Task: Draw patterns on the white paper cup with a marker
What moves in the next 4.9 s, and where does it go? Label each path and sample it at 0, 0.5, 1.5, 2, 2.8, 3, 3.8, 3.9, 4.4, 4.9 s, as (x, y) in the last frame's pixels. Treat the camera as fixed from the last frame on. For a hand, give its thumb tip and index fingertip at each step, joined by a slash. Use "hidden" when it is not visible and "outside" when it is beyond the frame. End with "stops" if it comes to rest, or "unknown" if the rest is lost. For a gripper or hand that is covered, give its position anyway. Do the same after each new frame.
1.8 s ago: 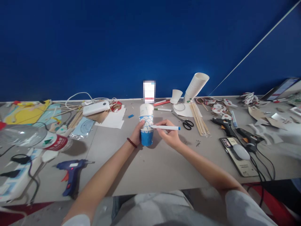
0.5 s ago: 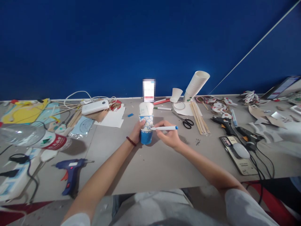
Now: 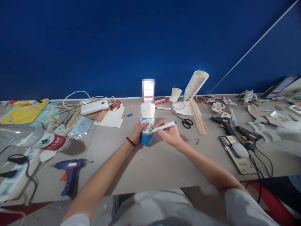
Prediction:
left hand: (148, 121)/(151, 121) (146, 120)/(151, 120) (146, 120)/(150, 120) (146, 120)/(150, 121) (147, 121)/(151, 121) (147, 121)/(151, 121) (147, 121)/(151, 121) (147, 120)/(150, 119) (147, 120)/(147, 117) (141, 117)/(148, 118)

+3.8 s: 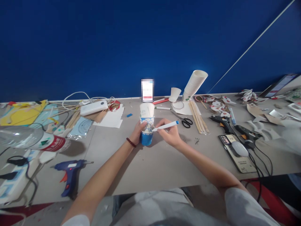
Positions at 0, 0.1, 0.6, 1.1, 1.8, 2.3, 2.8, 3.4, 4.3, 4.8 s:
left hand: (147, 121)/(150, 121) (146, 120)/(150, 119) (146, 120)/(146, 118) (141, 117)/(147, 118) (141, 117)/(147, 117) (142, 118)/(146, 117) stops

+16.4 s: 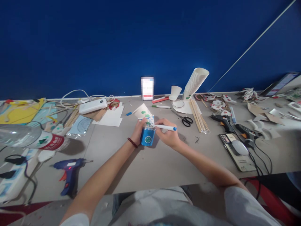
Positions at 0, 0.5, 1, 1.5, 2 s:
white marker with blue end: (165, 127) (165, 127) (166, 126) (164, 127) (169, 122)

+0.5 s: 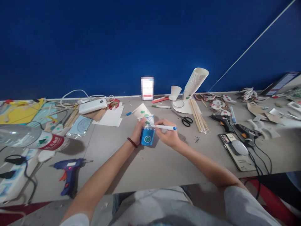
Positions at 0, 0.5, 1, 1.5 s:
white marker with blue end: (165, 127) (165, 126) (164, 127) (169, 122)

